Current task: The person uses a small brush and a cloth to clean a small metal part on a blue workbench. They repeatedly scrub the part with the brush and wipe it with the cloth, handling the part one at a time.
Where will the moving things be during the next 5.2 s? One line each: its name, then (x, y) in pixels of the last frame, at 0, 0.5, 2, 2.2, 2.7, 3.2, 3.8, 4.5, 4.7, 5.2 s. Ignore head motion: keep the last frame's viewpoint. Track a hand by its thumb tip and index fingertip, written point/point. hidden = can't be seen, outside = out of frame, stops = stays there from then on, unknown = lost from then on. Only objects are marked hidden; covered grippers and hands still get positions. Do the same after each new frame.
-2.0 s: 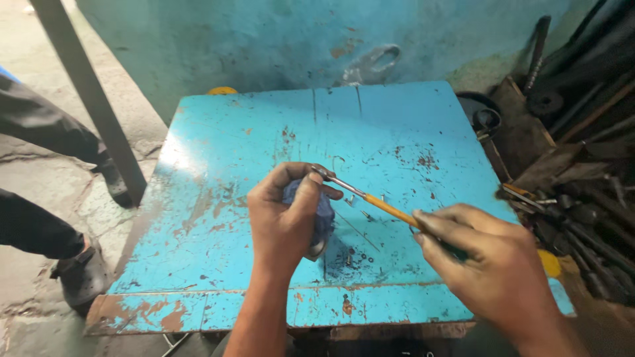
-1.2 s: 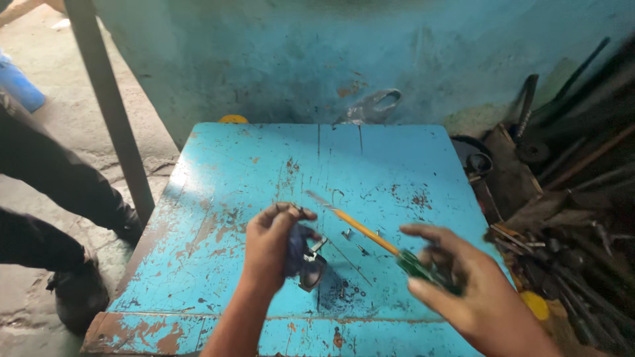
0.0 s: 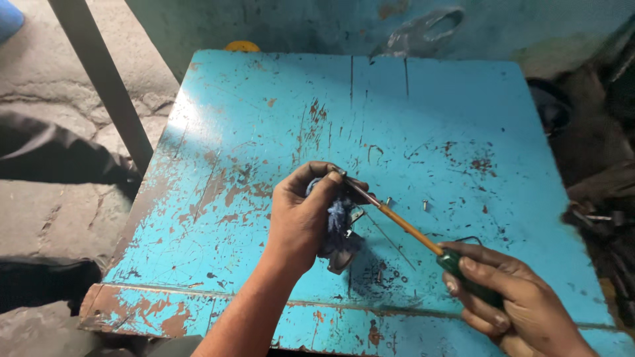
screwdriver with yellow shaft and green handle: (425, 240) (425, 239) (425, 253) (422, 251) (424, 252) (420, 260) (420, 251) (417, 257) (417, 256) (411, 263)
blue cloth rag: (335, 216) (334, 212) (321, 224) stops
right hand: (470, 264)/(447, 253) (471, 256)/(443, 260) (459, 262)/(449, 294) (445, 270)/(449, 276) (457, 272)/(463, 288) (447, 272)/(439, 308) (450, 274)/(454, 286) (446, 266)/(444, 309) (448, 260)/(440, 314) (449, 263)/(436, 321)

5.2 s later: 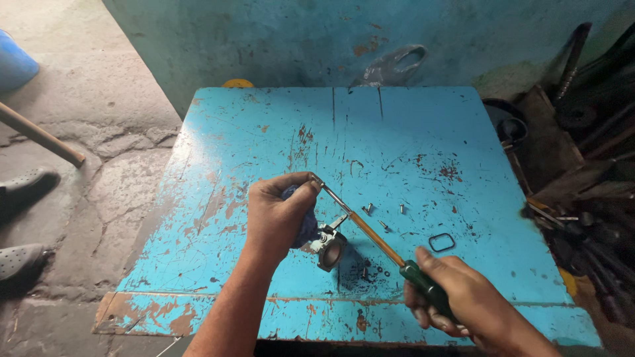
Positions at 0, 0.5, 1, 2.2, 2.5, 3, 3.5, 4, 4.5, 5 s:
screwdriver with yellow shaft and green handle: (389, 252) (388, 252) (405, 285) (444, 303) (448, 308) (449, 302) (440, 299) (442, 306) (439, 308) (437, 308)
blue cloth rag: (306, 222) (301, 231) (312, 249) (346, 275) (347, 281) (347, 285) (345, 281) (350, 278) (350, 274) (350, 273)
small metal screw part: (317, 180) (312, 188) (323, 202) (362, 227) (367, 230) (365, 229) (363, 227) (365, 226) stops
left hand: (314, 185)/(320, 183) (308, 190)/(314, 186) (319, 206)/(325, 199) (352, 229)/(362, 221) (362, 234)/(372, 229) (356, 233)/(369, 227) (357, 233)/(367, 226) (358, 231)/(367, 220) (356, 227)/(365, 219) (357, 225)/(365, 216)
right hand: (420, 249)/(413, 301) (424, 259)/(414, 303) (426, 317)/(435, 317) (483, 339)/(477, 344) (496, 346)/outside (503, 339)/(487, 348) (486, 324)/outside (499, 324)/outside (488, 326)/outside (481, 322)/outside

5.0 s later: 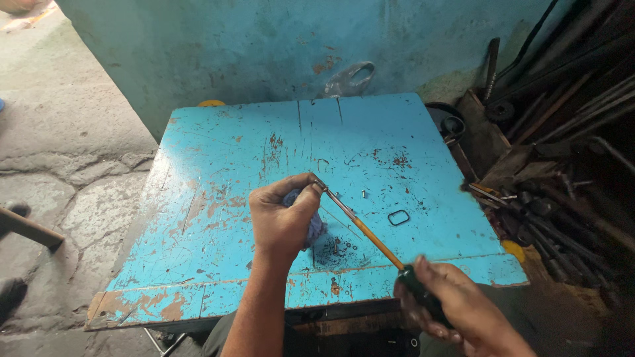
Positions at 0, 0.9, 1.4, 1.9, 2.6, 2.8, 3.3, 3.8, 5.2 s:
right hand: (418, 256)/(408, 301) (419, 264)/(416, 275) (421, 261)/(420, 285) (417, 255)/(414, 295) (415, 256)/(409, 288) (412, 268)/(416, 283) (418, 261)/(410, 299) (420, 259)/(412, 285) (416, 259)/(412, 285)

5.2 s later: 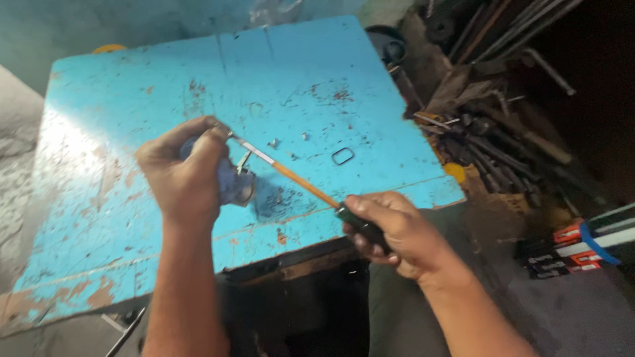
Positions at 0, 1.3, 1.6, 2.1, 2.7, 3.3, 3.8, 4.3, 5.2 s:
screwdriver with yellow shaft and green handle: (314, 190) (269, 135) (280, 135) (285, 146) (289, 151) (300, 158) (295, 157) (305, 162) (301, 164)
blue cloth rag: (225, 178) (180, 167) (189, 167) (201, 172) (202, 169) (215, 168) (218, 168) (228, 174) (236, 172)
small metal screw part: (224, 131) (155, 114) (170, 117) (181, 122) (190, 121) (208, 123) (211, 122) (224, 126) (234, 127)
left hand: (215, 131)/(223, 124) (149, 119)/(153, 109) (163, 121)/(166, 111) (175, 125)/(179, 118) (183, 125)/(189, 119) (204, 126)/(209, 121) (206, 127)/(211, 122) (217, 129)/(223, 128) (226, 130)/(233, 127)
right hand: (352, 198)/(350, 226) (305, 135)/(313, 148) (314, 147)/(310, 139) (312, 160)/(321, 153) (307, 184)/(299, 153) (306, 174)/(312, 172) (295, 160)/(291, 175) (290, 181)/(315, 166) (276, 183)/(312, 174)

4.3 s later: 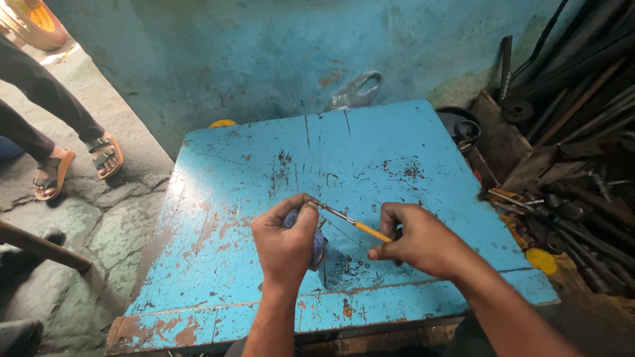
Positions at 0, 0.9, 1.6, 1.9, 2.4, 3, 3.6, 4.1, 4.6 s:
screwdriver with yellow shaft and green handle: (382, 237) (379, 240) (401, 222) (402, 224) (401, 223) (392, 207) (432, 239) (461, 263) (452, 265)
blue cloth rag: (316, 243) (322, 242) (331, 242) (344, 245) (343, 242) (328, 220) hidden hidden (335, 280)
small metal screw part: (316, 202) (324, 203) (340, 209) (354, 218) (357, 219) (355, 218) hidden hidden hidden
left hand: (311, 204)/(316, 203) (318, 206)/(323, 203) (330, 209)/(335, 206) (346, 214)/(353, 214) (351, 216)/(357, 217) (344, 210)/(350, 210) (333, 227)/(337, 226) (343, 264)/(345, 263) (311, 236)/(325, 240)
right hand: (367, 254)/(391, 242) (356, 255)/(389, 250) (367, 224)/(367, 238) (366, 217)/(366, 230) (364, 223)/(362, 233) (354, 217)/(365, 222) (357, 229)/(366, 240) (427, 239)/(430, 255) (428, 227)/(419, 238)

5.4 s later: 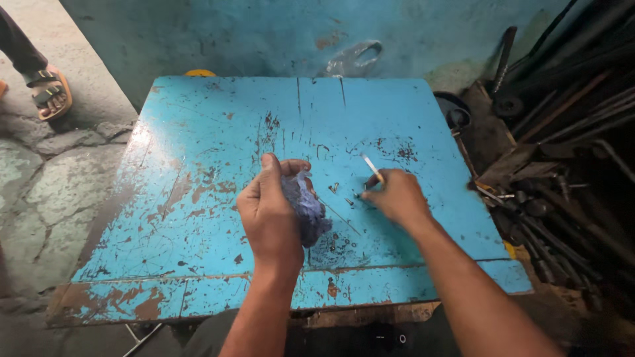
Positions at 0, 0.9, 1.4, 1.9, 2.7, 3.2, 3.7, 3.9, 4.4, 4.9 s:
screwdriver with yellow shaft and green handle: (382, 180) (339, 219) (348, 207) (400, 173) (413, 173) (420, 171) (445, 165) (434, 168) (417, 178) (395, 187)
blue cloth rag: (307, 208) (301, 202) (304, 204) (335, 196) (366, 204) (367, 212) (369, 227) (366, 230) (366, 219) (345, 208)
left hand: (266, 159)/(304, 170) (260, 154)/(299, 163) (253, 156)/(306, 154) (333, 202)/(317, 142) (357, 223)/(373, 153) (380, 202)/(380, 186) (382, 225)/(383, 234) (379, 203)/(379, 205) (378, 203)/(377, 192) (354, 184)/(353, 183)
right hand: (366, 195)/(373, 184) (325, 242)/(342, 240) (343, 227)/(350, 229) (381, 189)/(374, 196) (384, 192)/(378, 196) (399, 182)/(392, 192) (416, 173)/(407, 179) (407, 180)/(397, 188) (390, 190)/(400, 206) (372, 211)/(372, 212)

